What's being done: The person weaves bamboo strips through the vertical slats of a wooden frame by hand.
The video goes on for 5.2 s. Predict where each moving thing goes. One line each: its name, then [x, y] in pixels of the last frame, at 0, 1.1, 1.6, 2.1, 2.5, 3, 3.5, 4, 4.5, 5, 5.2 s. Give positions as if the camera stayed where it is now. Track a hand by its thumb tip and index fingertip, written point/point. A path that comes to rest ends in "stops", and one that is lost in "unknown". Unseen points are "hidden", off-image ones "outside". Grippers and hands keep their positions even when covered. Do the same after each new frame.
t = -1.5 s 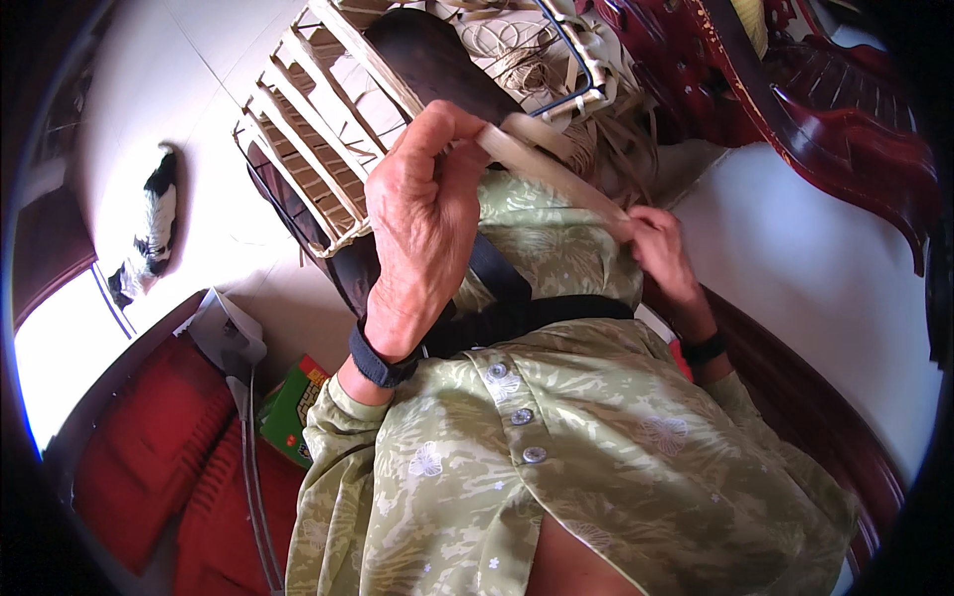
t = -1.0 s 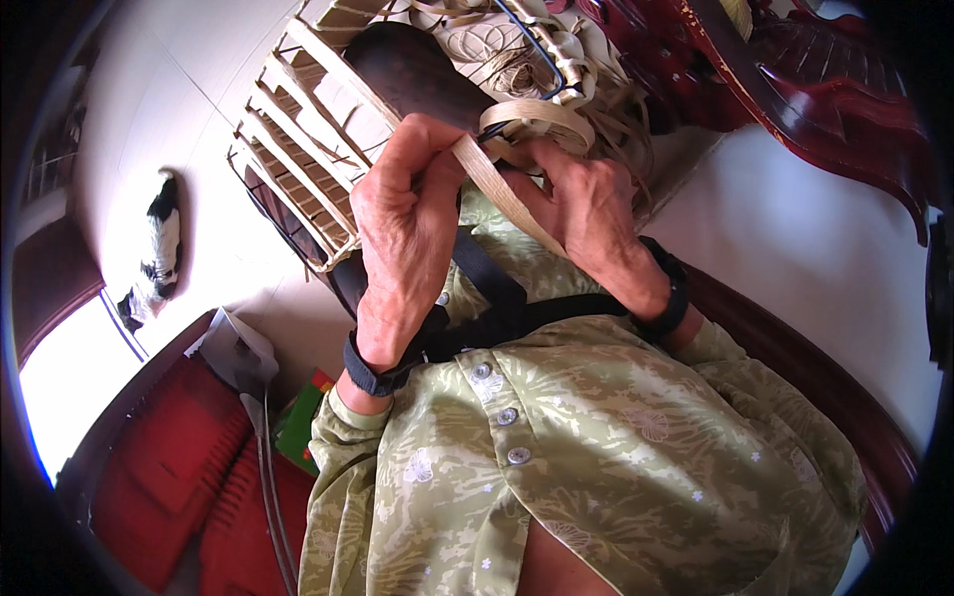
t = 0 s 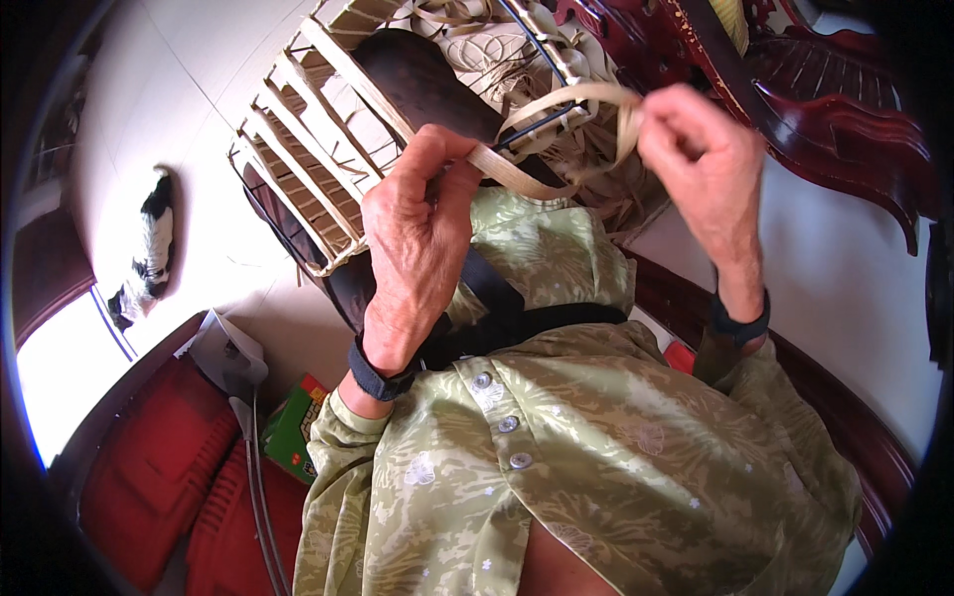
long flat tan weaving strip: [534, 185] [484, 189] [500, 183] [490, 178] [495, 176] [501, 186] [491, 178] [502, 174] [493, 178] [507, 181] [497, 188]
right hand: [627, 116]/[631, 121] [489, 207]/[518, 191] [598, 210]/[600, 212] [531, 191]/[539, 190] [564, 179]/[569, 180] [550, 182]/[557, 185] [513, 187]/[525, 175] [605, 219]/[617, 219] [534, 191]/[540, 187] [631, 233]/[639, 233] [596, 210]/[597, 205]

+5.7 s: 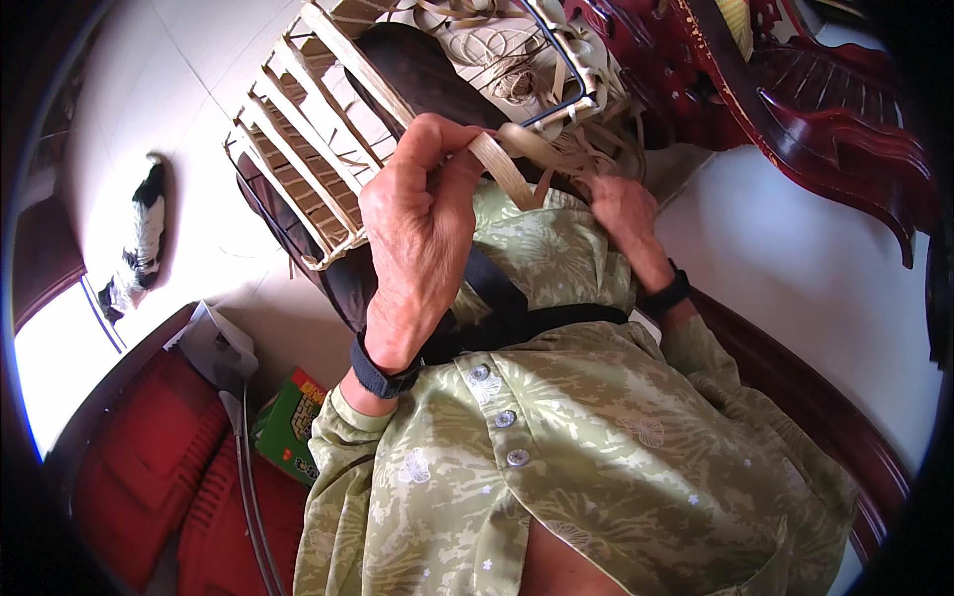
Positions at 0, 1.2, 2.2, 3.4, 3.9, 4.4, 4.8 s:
wire basket frame with woven slats: [408, 104] [416, 105] [412, 106] [403, 160] [412, 161] [430, 159] [419, 163]
long flat tan weaving strip: [510, 176] [502, 175] [509, 173] [512, 145] [488, 137] [525, 142] [500, 133]
left hand: [467, 154]/[476, 145] [465, 156]/[473, 146] [468, 159]/[476, 149] [519, 280]/[521, 272] [501, 279]/[498, 264] [448, 89]/[449, 38] [456, 85]/[451, 44]
right hand: [586, 188]/[591, 190] [606, 188]/[604, 189] [489, 223]/[531, 186] [471, 43]/[486, 11] [440, 40]/[457, 22] [490, 8]/outside outside

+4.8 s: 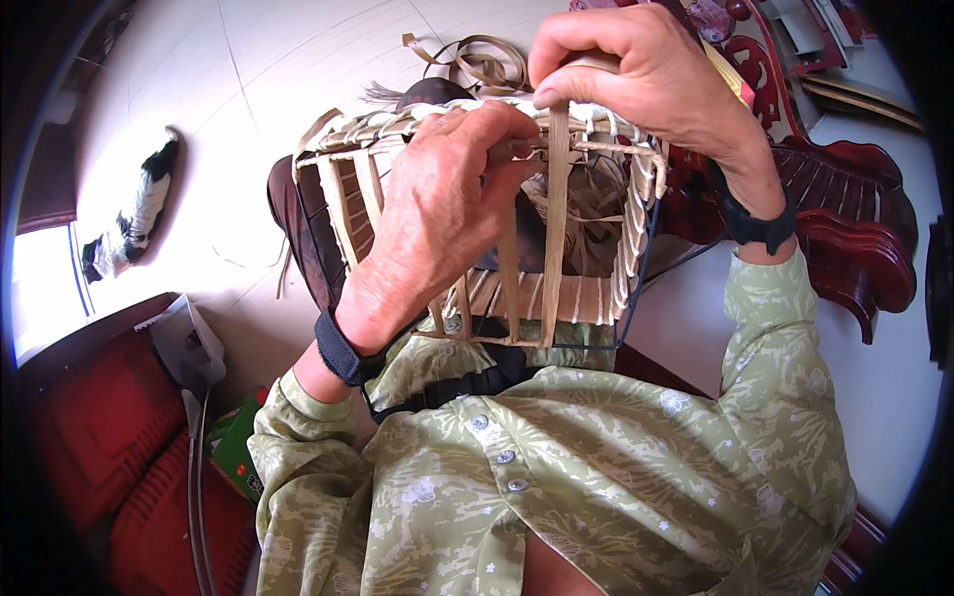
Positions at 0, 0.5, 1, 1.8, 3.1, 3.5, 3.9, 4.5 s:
wire basket frame with woven slats: [480, 223] [477, 224] [483, 224] [489, 229] [487, 216] [497, 212] [488, 214] [483, 218]
long flat tan weaving strip: [556, 216] [548, 213] [549, 230] [551, 224] [544, 220] [550, 222] [543, 229] [543, 234]
left hand: [519, 164]/[525, 129] [521, 166]/[512, 137] [518, 179]/[517, 161] [539, 122]/[550, 110] [528, 129]/[535, 117] [526, 122]/[541, 111] [517, 131]/[537, 118] [513, 136]/[545, 103]
right hand: [544, 84]/[551, 78] [532, 86]/[538, 81] [525, 131]/[529, 117] [545, 106]/[534, 109] [576, 56]/[582, 57] [612, 230]/[605, 169] [555, 189]/[553, 146] [554, 211]/[555, 209]

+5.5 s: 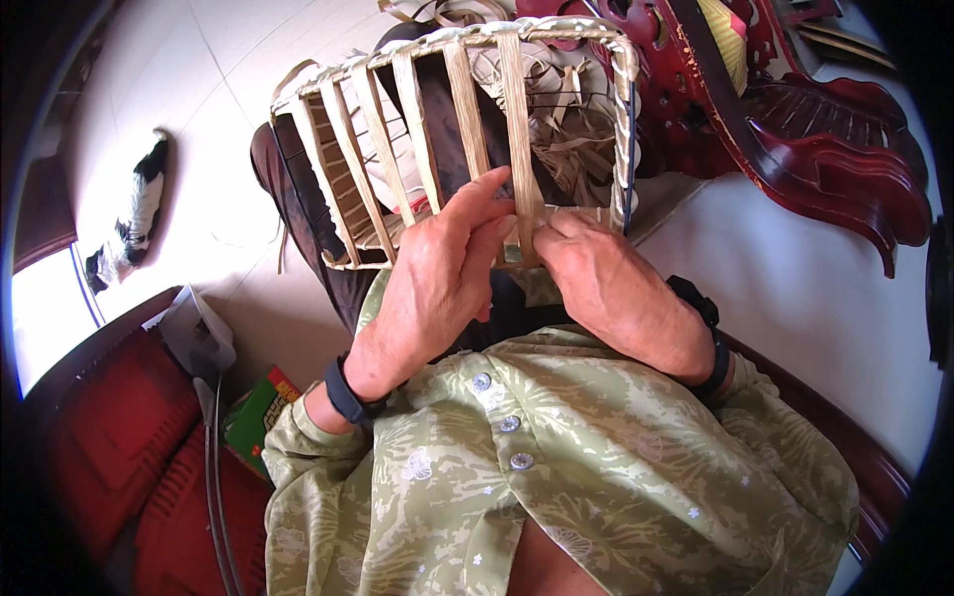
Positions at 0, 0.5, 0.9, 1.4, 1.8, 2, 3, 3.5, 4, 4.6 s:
long flat tan weaving strip: [520, 156] [522, 164] [536, 176] [517, 153] [540, 155] [536, 152] [540, 206] [530, 232] [528, 269] [531, 310]
left hand: [499, 230]/[503, 186] [524, 216]/[513, 217] [544, 240]/[533, 238] [535, 238]/[523, 237] [541, 268]/[532, 239] [536, 264]/[533, 239] [528, 267]/[535, 247] [518, 267]/[511, 247] [514, 269]/[499, 242] [512, 289]/[529, 262]
right hand: [560, 262]/[542, 248] [587, 252]/[569, 230] [568, 288]/[553, 266] [555, 257]/[538, 240] [563, 249]/[543, 241] [561, 253]/[539, 244] [555, 286]/[541, 268] [533, 285]/[527, 297] [526, 308]/[536, 313] [523, 351]/[541, 341]

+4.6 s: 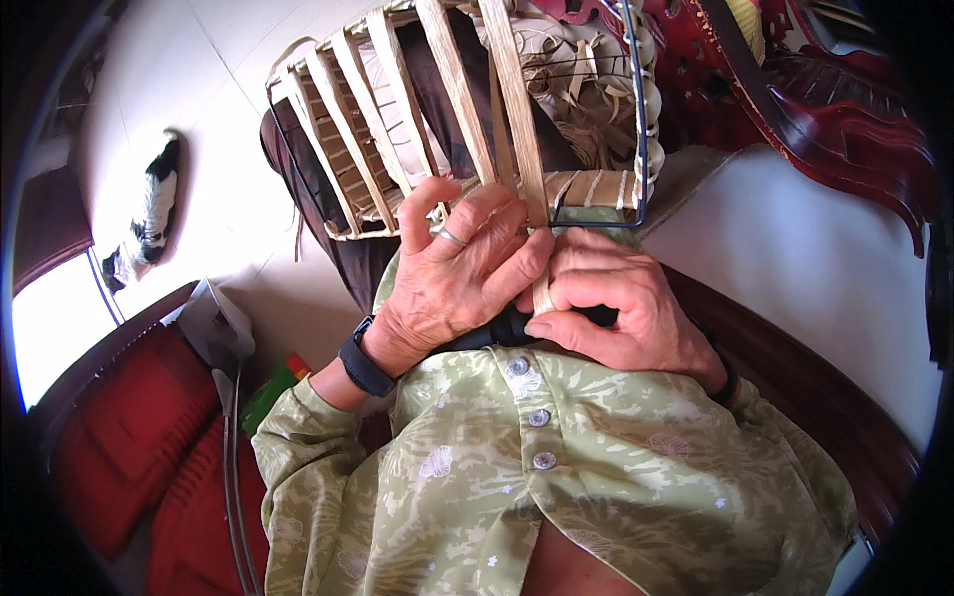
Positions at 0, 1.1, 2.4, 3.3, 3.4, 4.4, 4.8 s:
wire basket frame with woven slats: [470, 116] [427, 29] [433, 31] [428, 33] [421, 34] [429, 20] [424, 29]
long flat tan weaving strip: [541, 283] [564, 180] [498, 119] [503, 132] [501, 132] [511, 148] [497, 129]
left hand: [521, 262]/[538, 230] [463, 70]/[476, 60] [464, 74]/[482, 60] [459, 84]/[477, 71] [456, 84]/[473, 70] [462, 92]/[480, 76] [459, 92]/[476, 78]
right hand: [533, 329]/[552, 318] [651, 193]/[643, 188] [493, 129]/[512, 110] [523, 152]/[523, 147] [682, 104]/[665, 104] [839, 155]/[834, 155] [508, 135]/[526, 109]

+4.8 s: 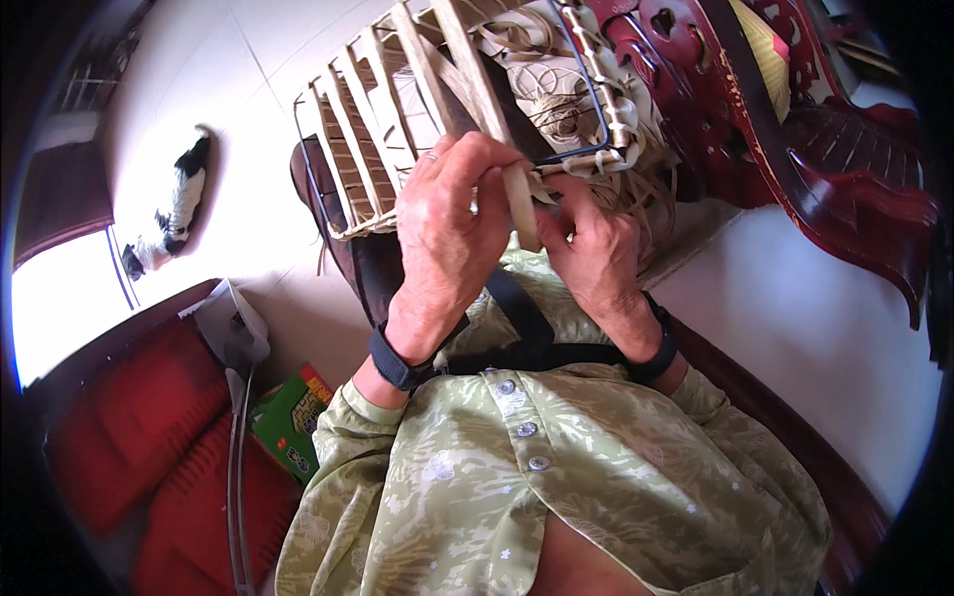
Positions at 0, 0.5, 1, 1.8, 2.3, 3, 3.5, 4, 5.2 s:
wire basket frame with woven slats: [465, 112] [456, 102] [460, 115] [456, 120] [449, 124] [464, 114] [463, 114] [463, 122] [482, 128]
long flat tan weaving strip: [522, 209] [528, 204] [529, 208] [533, 234] [556, 176] [566, 100] [573, 106] [574, 206] [599, 242]
left hand: [491, 175]/[508, 167] [489, 169]/[509, 161] [494, 176]/[509, 166] [499, 175]/[506, 166] [524, 185]/[524, 151] [529, 187]/[537, 176] [535, 198]/[537, 180] [525, 203]/[529, 162] [544, 181]/[555, 172]
right hand: [530, 209]/[548, 188] [586, 204]/[593, 207] [693, 161]/[690, 144] [540, 195]/[526, 180] [553, 120]/[550, 118] [710, 20]/[690, 18] [563, 224]/[570, 163] [579, 209]/[570, 232] [638, 275]/[627, 280]

